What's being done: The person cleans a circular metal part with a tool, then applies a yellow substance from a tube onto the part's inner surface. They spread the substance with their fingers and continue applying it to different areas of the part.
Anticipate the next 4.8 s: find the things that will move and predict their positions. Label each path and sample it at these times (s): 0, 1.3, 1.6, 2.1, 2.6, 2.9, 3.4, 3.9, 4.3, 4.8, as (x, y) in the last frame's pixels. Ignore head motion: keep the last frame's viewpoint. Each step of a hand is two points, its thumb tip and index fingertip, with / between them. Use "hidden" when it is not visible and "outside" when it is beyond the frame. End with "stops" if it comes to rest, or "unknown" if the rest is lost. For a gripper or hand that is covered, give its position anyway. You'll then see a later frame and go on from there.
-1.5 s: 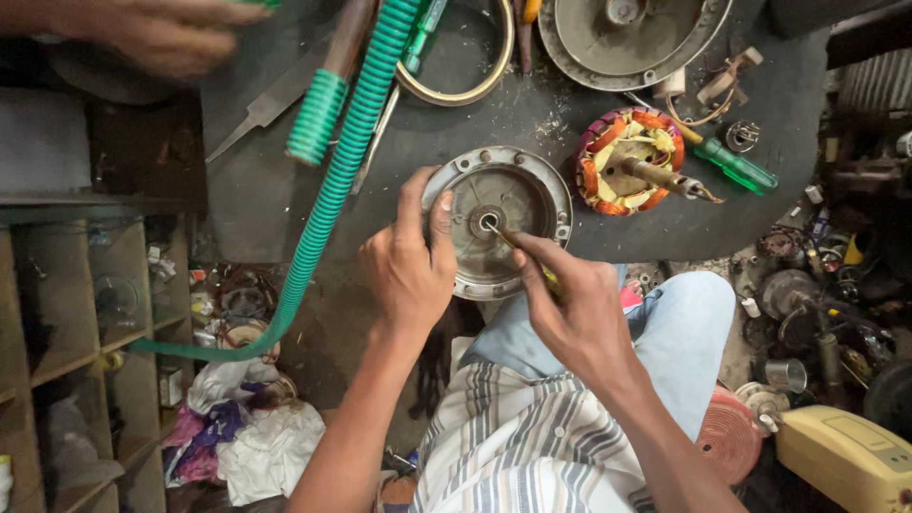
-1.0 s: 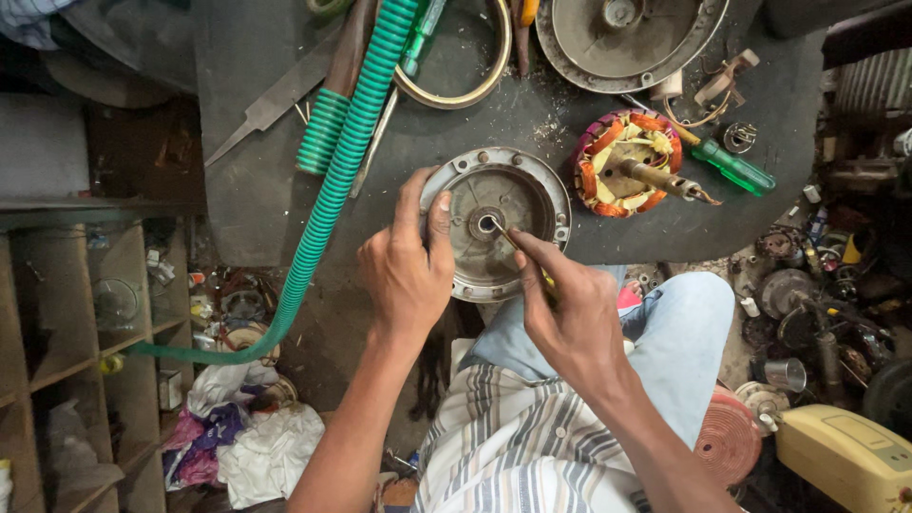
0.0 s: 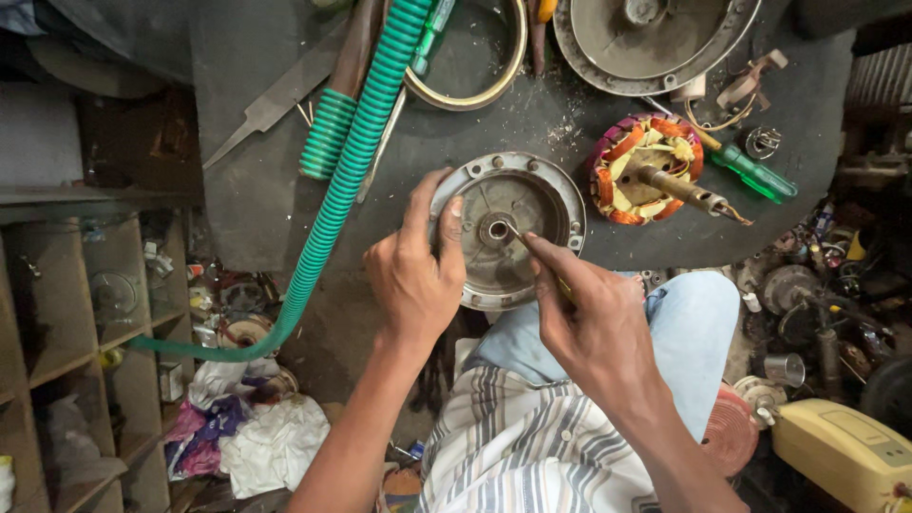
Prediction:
circular metal motor end cover: (506, 229) (507, 219) (511, 218) (507, 218) (507, 214) (504, 217) (504, 222) (501, 222) (504, 239) (473, 228)
yellow-handled screwdriver: (547, 266) (549, 241) (545, 242) (537, 243) (537, 248) (536, 250) (535, 256) (581, 267) (601, 285) (641, 288)
left hand: (455, 201)/(442, 169) (484, 152)/(455, 114) (475, 147)/(470, 136) (463, 159)/(456, 146) (458, 150)/(456, 148) (459, 154)/(456, 146) (457, 154)/(453, 143) (455, 156)/(450, 147) (494, 199)/(451, 165) (463, 241)/(470, 253)
right hand: (542, 274)/(532, 236) (539, 244)/(521, 213) (524, 276)/(511, 222) (523, 233)/(524, 198) (526, 247)/(514, 218) (525, 251)/(517, 216) (525, 254)/(542, 226) (566, 251)/(581, 231) (579, 268)/(592, 250) (617, 275)/(629, 261)

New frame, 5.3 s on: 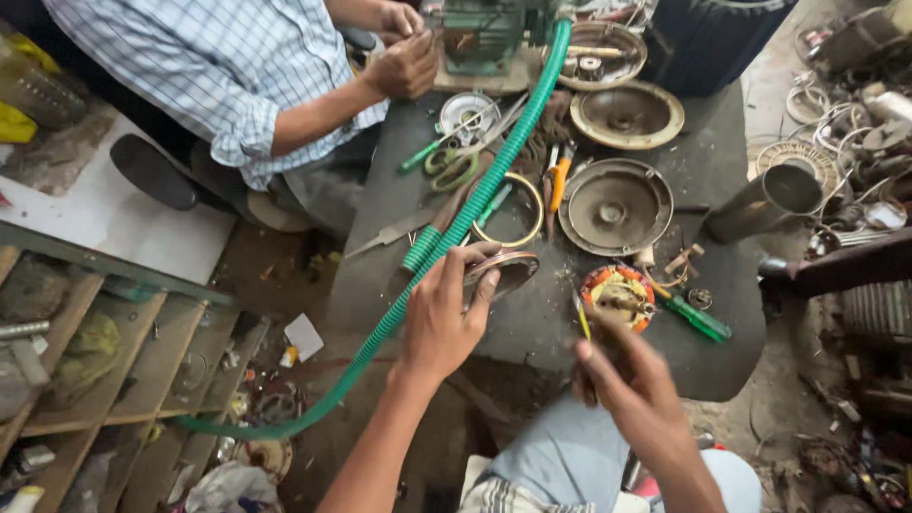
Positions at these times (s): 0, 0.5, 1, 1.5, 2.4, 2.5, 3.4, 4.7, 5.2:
circular metal motor end cover: (493, 278) (485, 258) (474, 274) (468, 271) (490, 252) (484, 257) (460, 288) (489, 277) (499, 292)
yellow-handled screwdriver: (584, 325) (544, 246) (549, 257) stops
brown cloth rag: (544, 131) (544, 131) (533, 131) (555, 138) outside (569, 57) (502, 122) (511, 271) (488, 321)
left hand: (497, 272)/(482, 257) (491, 281)/(475, 229) (493, 287)/(489, 257) (483, 279)/(478, 256) (491, 230)/(493, 211) (482, 224)/(493, 212) (428, 248)/(434, 243) (460, 247)/(462, 238) (451, 286)/(471, 261)
right hand: (579, 347)/(575, 316) (518, 295)/(531, 245) (528, 142)/(539, 84) (564, 106)/(562, 89) outside outside (502, 130)/(541, 75) (490, 316)/(489, 274) (478, 345)/(478, 330)

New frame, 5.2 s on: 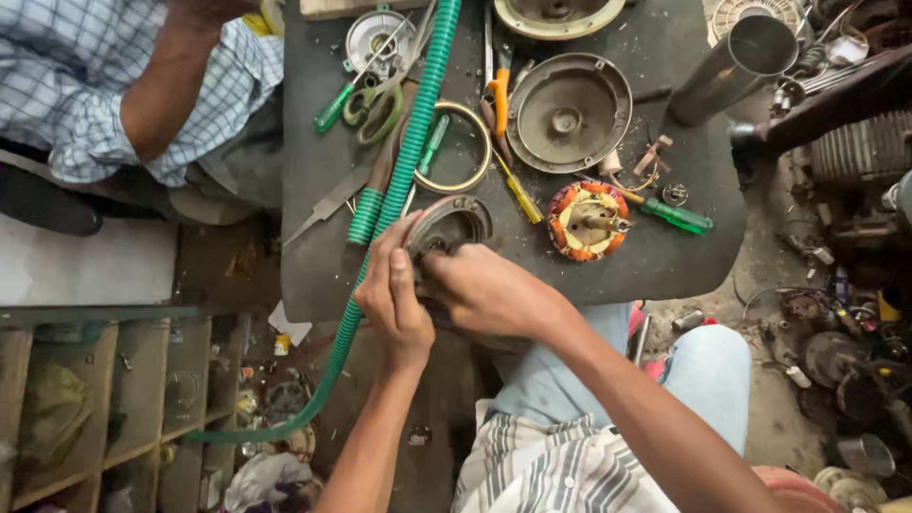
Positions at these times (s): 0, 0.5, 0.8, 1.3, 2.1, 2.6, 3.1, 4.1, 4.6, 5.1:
circular metal motor end cover: (449, 245) (445, 244) (427, 241) (432, 245) (447, 262) (438, 217) (438, 201) (478, 245) stops
brown cloth rag: (445, 278) (481, 273) (430, 245) (463, 253) (461, 293) (459, 218) (570, 42) (576, 82) stops
blue and white grease pouch: hidden (359, 151) (359, 151) (359, 151) (359, 151) (359, 151) (359, 151) (377, 136) (325, 210) (503, 364)
left hand: (394, 251)/(413, 219) (401, 240)/(404, 220) (391, 219)/(394, 199) (401, 213)/(406, 198) (412, 246)/(415, 220) (452, 315)/(426, 285) (408, 246)/(410, 260) (396, 176)/(375, 93) (342, 210)/(337, 195) (494, 351)/(481, 329)
right hand: (448, 301)/(445, 286) (502, 248)/(492, 229) (443, 309)/(415, 267) (453, 295)/(433, 264) (467, 320)/(461, 303) (466, 203)/(450, 183) (526, 89)/(578, 43) (563, 345)/(555, 319) (529, 347)/(519, 321) (517, 336)/(517, 333)

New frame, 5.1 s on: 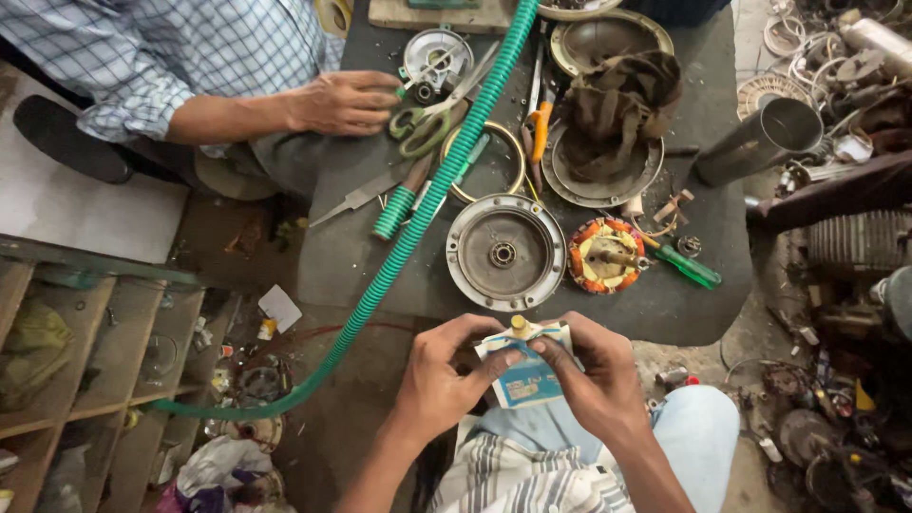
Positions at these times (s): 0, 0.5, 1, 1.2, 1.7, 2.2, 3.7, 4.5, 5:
circular metal motor end cover: (504, 252) (504, 252) (504, 252) (504, 252) (498, 282) stops
blue and white grease pouch: (527, 365) (554, 397) (576, 379) (583, 362) (534, 305) (531, 298) (533, 296) (531, 302) (525, 309)
left hand: (515, 354)/(503, 332) (542, 371)/(537, 356) (487, 322)/(472, 308) (477, 275)/(451, 258) (479, 266)/(479, 217) (487, 269)/(487, 215) stops
right hand: (535, 345)/(534, 343) (552, 367)/(552, 359) (582, 352)/(578, 343) (586, 335)/(584, 330) (540, 295)/(536, 280) (538, 290)/(536, 273) (555, 301)/(536, 275) (550, 310)/(535, 284) (547, 315)/(535, 292)

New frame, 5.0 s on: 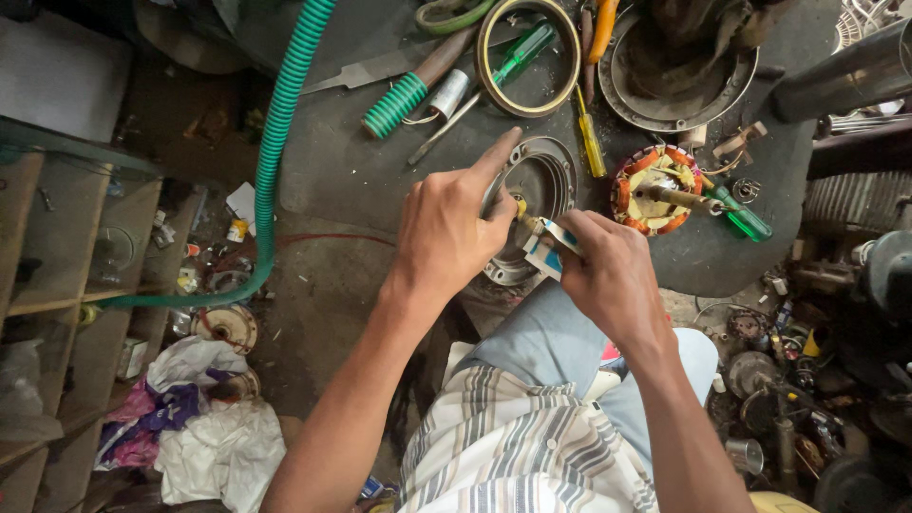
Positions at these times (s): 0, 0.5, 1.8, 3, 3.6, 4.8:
circular metal motor end cover: (524, 209) (525, 210) (456, 185) (453, 184) (445, 188) (442, 189)
blue and white grease pouch: (549, 245) (542, 253) (558, 163) stops
left hand: (506, 196)/(515, 123) (503, 199)/(509, 127) (445, 147)/(445, 92) (439, 143)/(440, 86) (421, 149)/(422, 99) (420, 151)/(422, 101)
right hand: (569, 254)/(560, 225) (564, 261)/(553, 234) (509, 208)/(500, 174) (504, 216)/(494, 177) (479, 207)/(465, 178) (468, 231)/(465, 177)

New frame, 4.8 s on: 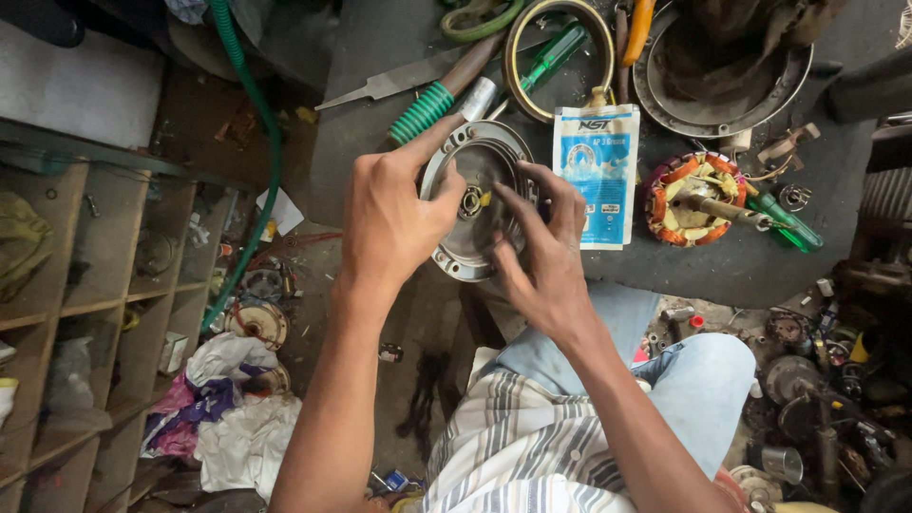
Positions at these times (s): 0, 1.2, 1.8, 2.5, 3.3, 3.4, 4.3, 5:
left hand: (454, 163)/(457, 112) (456, 162)/(455, 111) (455, 164)/(458, 113) (450, 168)/(451, 121) (439, 167)/(437, 120) (439, 167)/(437, 120) (428, 166)/(425, 125) (428, 163)/(424, 123)
right hand: (500, 241)/(498, 187) (491, 245)/(488, 200) (480, 246)/(483, 193) (489, 248)/(493, 197) (466, 250)/(484, 206) (457, 245)/(490, 217) (462, 240)/(485, 194) (465, 253)/(465, 199)

